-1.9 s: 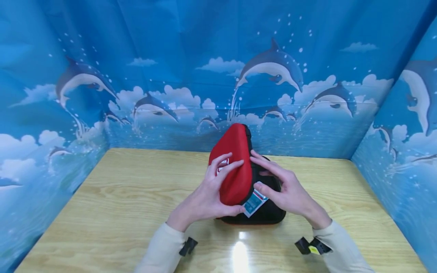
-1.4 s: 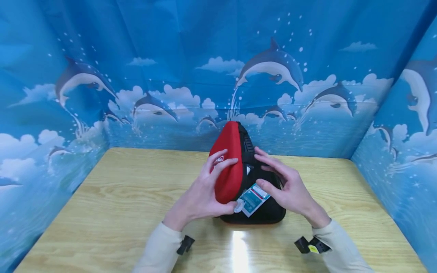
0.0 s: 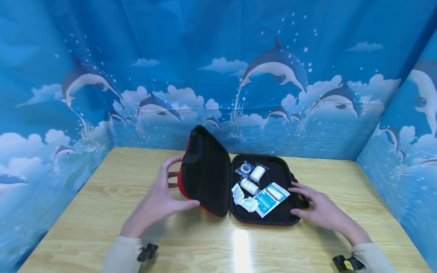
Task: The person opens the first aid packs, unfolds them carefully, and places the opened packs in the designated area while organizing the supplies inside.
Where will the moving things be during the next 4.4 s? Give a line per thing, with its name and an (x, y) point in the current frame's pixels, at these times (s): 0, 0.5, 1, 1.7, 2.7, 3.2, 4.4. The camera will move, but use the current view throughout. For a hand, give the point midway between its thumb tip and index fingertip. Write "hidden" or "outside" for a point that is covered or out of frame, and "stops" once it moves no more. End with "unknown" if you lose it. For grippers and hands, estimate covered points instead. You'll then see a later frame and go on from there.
red first aid case with black interior: (232, 184) (239, 186) (241, 189) stops
small white wipe packet: (237, 193) (237, 193) (237, 193) (237, 193) (251, 195) (253, 197) (232, 185)
left hand: (189, 178) (182, 189) (181, 203) (226, 184) (249, 193) (249, 195) (228, 181)
right hand: (288, 199) (299, 202) (304, 202) stops

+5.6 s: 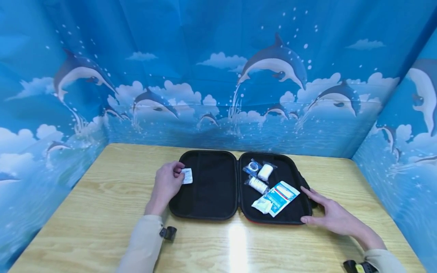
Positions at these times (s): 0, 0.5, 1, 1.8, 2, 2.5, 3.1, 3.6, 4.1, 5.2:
small white wipe packet: (186, 176) (199, 185) (208, 192) (212, 193) (213, 193) stops
small white wipe packet: (262, 205) (262, 205) (262, 205) (262, 205) (262, 205) (265, 206) (264, 203) (252, 188) (228, 178) (188, 176)
left hand: (182, 171) (192, 174) (198, 172) (229, 181) (248, 190) (261, 200) (259, 198) (247, 184) (222, 174) (183, 174)

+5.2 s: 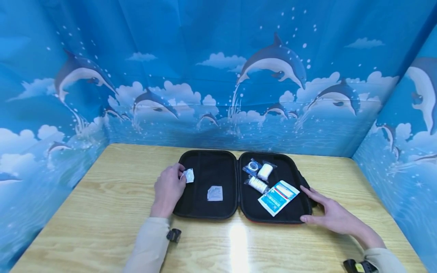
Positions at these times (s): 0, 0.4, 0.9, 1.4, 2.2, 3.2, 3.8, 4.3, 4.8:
small white wipe packet: (188, 176) (194, 180) (199, 181) (207, 180) (215, 180) stops
teal and white flat pouch: (279, 198) (279, 198) (279, 198) (279, 198) (279, 198) (280, 198) (282, 195) (282, 188) (280, 182)
left hand: (183, 174) (187, 176) (191, 176) (199, 169) (204, 166) (276, 194) (281, 203) (276, 196) (270, 185)

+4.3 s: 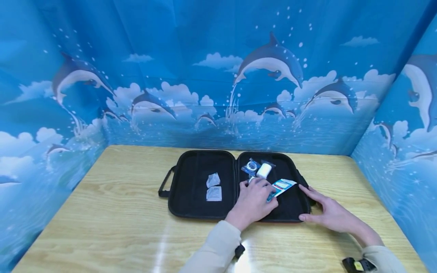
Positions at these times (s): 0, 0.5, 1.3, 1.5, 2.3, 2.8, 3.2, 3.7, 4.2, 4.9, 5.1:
teal and white flat pouch: (280, 187) (278, 181) (265, 175) (261, 174) (247, 170) (235, 169) (224, 168) (202, 166) (186, 166) (191, 177) (194, 179)
left hand: (275, 195) (268, 184) (255, 175) (252, 174) (237, 172) (226, 170) (214, 169) (193, 167) (177, 168) (181, 177) (185, 179)

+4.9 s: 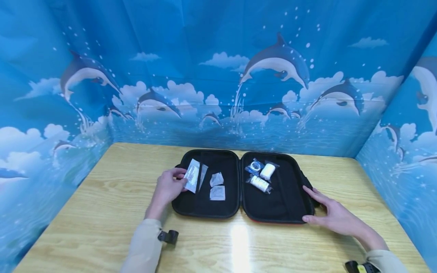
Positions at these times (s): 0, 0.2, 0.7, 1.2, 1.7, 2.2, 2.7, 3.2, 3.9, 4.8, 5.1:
teal and white flat pouch: (195, 176) (198, 178) (209, 180) (214, 181) (218, 182) stops
wrapped white bandage roll: (259, 184) (259, 184) (259, 184) (259, 184) (259, 184) (259, 184) (259, 184) (259, 184) (259, 183) (268, 185) (278, 183)
left hand: (185, 175) (189, 178) (198, 175) (201, 171) (203, 172) (195, 173) (190, 182) (185, 187) (182, 189) unknown
right hand: (303, 200) (303, 200) (303, 200) (303, 200) (303, 200) (303, 200) (300, 195) (278, 184) (258, 184) (267, 186) (277, 184)

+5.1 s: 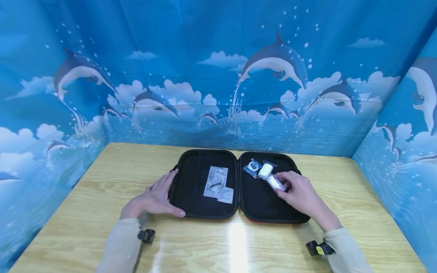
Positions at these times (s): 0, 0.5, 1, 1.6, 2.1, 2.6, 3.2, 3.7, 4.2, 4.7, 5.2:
wrapped white bandage roll: (276, 184) (288, 183) (289, 184) (283, 186) (277, 188) (272, 188) (269, 188) (261, 189) stops
right hand: (275, 184) (288, 182) (288, 184) (284, 186) (281, 185) (277, 184) (278, 173) (274, 172) (274, 170) (263, 168) (263, 172)

